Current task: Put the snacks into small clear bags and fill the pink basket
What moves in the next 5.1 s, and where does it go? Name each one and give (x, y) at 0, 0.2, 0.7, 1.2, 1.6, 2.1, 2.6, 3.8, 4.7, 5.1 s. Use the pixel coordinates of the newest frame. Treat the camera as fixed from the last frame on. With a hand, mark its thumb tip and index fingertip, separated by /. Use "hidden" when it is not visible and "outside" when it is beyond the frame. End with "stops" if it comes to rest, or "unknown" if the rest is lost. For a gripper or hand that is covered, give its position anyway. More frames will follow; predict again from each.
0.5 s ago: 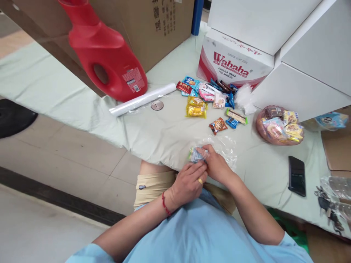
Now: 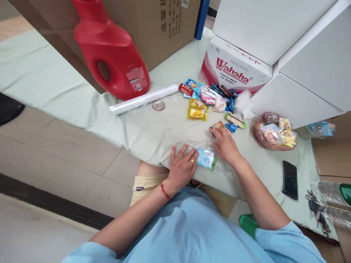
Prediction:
blue and green snack packet: (205, 159) (206, 158) (206, 158) (194, 156) (197, 153) (198, 151) (202, 158) (194, 155) (205, 159) (266, 133)
small clear plastic bag: (211, 159) (211, 157) (209, 155) (192, 152) (198, 154) (204, 155) (209, 160) (192, 156) (205, 159) (266, 133)
left hand: (196, 160)/(200, 153) (196, 160)/(200, 153) (196, 160)/(200, 153) (187, 157)/(191, 154) (189, 149)/(180, 141) (192, 153)/(194, 154) (200, 172)/(204, 159) (177, 163)/(183, 162) (204, 159)/(203, 153) (185, 152)/(187, 149)
right hand: (214, 143)/(208, 132) (209, 141)/(205, 138) (205, 142)/(206, 139) (197, 162)/(190, 153) (196, 162)/(190, 154) (197, 168)/(190, 158) (218, 165)/(219, 159) (185, 163)/(192, 152) (215, 152)/(211, 153) (278, 129)/(276, 125)

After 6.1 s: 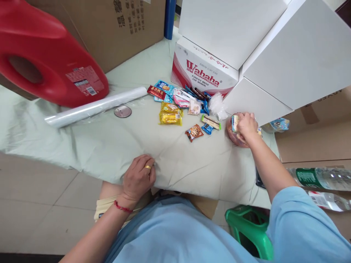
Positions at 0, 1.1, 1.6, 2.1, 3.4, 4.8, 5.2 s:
small clear plastic bag: hidden (218, 120) (201, 164) (183, 169) (183, 178) (187, 172) (181, 173)
left hand: (151, 165)/(157, 161) (150, 165)/(157, 163) (174, 173)/(177, 174) (174, 173)/(173, 176) (176, 182)/(175, 182) (179, 179)/(183, 182) (163, 167)/(162, 174)
right hand: (240, 120)/(237, 118) (222, 120)/(224, 122) (209, 167)/(209, 162) (192, 170)/(192, 165) (190, 172)/(189, 173) (191, 173)/(193, 164) (197, 168)/(199, 168)

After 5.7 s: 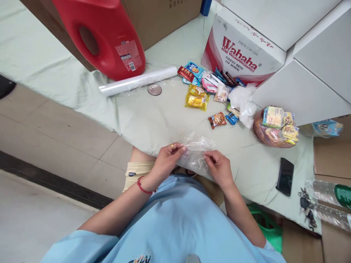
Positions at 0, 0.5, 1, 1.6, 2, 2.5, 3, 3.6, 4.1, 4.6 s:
small clear plastic bag: (196, 152) (195, 150) (196, 146) (192, 154) (201, 151) (196, 152) (209, 156) (216, 145) (216, 155) (219, 157)
left hand: (188, 146)/(185, 150) (184, 143)/(181, 145) (174, 138)/(174, 143) (182, 146)/(183, 152) (176, 139)/(178, 147) (173, 132)/(172, 140) (195, 147)/(185, 142) (196, 133)/(195, 135) (194, 139)/(190, 129) (216, 158)/(219, 145)
right hand: (207, 156)/(206, 152) (209, 155)/(212, 144) (229, 152)/(230, 152) (195, 151)/(193, 146) (225, 148)/(227, 149) (222, 161)/(222, 158) (219, 154)/(218, 157) (239, 153)/(238, 156) (238, 159)/(244, 151) (234, 148)/(229, 149)

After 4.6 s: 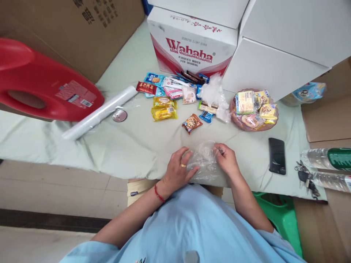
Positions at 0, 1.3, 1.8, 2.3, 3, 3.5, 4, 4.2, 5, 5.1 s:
small clear plastic bag: (203, 161) (180, 155) (175, 151) (182, 156) (187, 157) (167, 162) stops
pink and blue snack packet: (173, 90) (173, 90) (173, 90) (173, 90) (173, 90) (173, 90) (167, 84) (192, 97) (180, 153) (182, 153)
left hand: (197, 165)/(193, 152) (174, 138)/(174, 134) (166, 143)/(170, 145) (159, 141)/(162, 145) (176, 150)/(179, 137) (170, 148)/(171, 135) stops
right hand: (214, 148)/(211, 149) (214, 148)/(218, 143) (208, 142)/(209, 139) (218, 145)/(217, 143) (215, 155)/(223, 140) (213, 133)/(212, 132) (173, 89)/(171, 87) (195, 92)/(199, 91) (177, 159)/(177, 144) (182, 159)/(182, 142)

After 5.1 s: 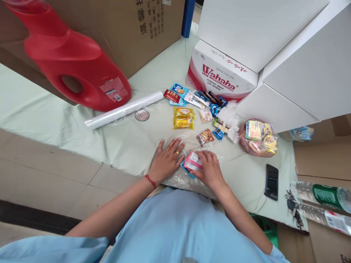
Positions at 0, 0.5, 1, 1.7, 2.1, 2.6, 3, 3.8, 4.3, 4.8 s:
small clear plastic bag: (193, 169) (193, 169) (193, 169) (193, 169) (193, 170) (195, 160) (193, 157) (200, 162) (195, 159) (194, 156)
pink and blue snack packet: (192, 162) (193, 160) (195, 165) (194, 160) (196, 160) (196, 160) (196, 160) (200, 162) (197, 158) (199, 157)
left hand: (183, 156)/(186, 144) (182, 155)/(186, 144) (183, 158)/(187, 146) (178, 157)/(181, 144) (152, 177)/(168, 170) (171, 148)/(170, 149) (154, 141)/(154, 134) (192, 165)/(198, 157) (184, 162)/(190, 164) (186, 151)/(178, 134)
right hand: (192, 168)/(195, 152) (192, 167)/(197, 153) (199, 173)/(196, 157) (195, 168)/(197, 151) (211, 199)/(207, 186) (218, 163)/(215, 164) (217, 161)/(213, 156) (203, 145)/(206, 143) (193, 170)/(185, 157) (191, 172)/(186, 159)

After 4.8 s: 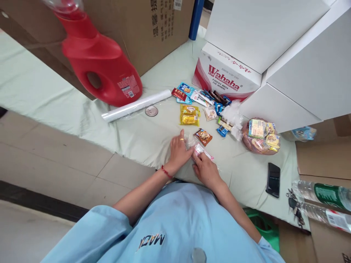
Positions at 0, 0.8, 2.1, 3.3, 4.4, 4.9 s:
small clear plastic bag: (199, 149) (207, 160) (203, 157) (267, 132) (271, 133) (271, 133)
pink and blue snack packet: (203, 152) (200, 157) (203, 157) (267, 132) (271, 133) (271, 133)
small clear plastic bag: hidden hidden hidden hidden (214, 163) (206, 164)
left hand: (191, 146)/(184, 130) (198, 173)/(208, 166) (199, 165)/(204, 163) (176, 159)/(180, 158) (178, 158)/(182, 158) (201, 169)/(204, 170)
right hand: (195, 166)/(190, 154) (215, 166)/(218, 161) (210, 160)/(204, 162) (268, 137)/(267, 137) (216, 168)/(216, 166) (211, 169)/(208, 164)

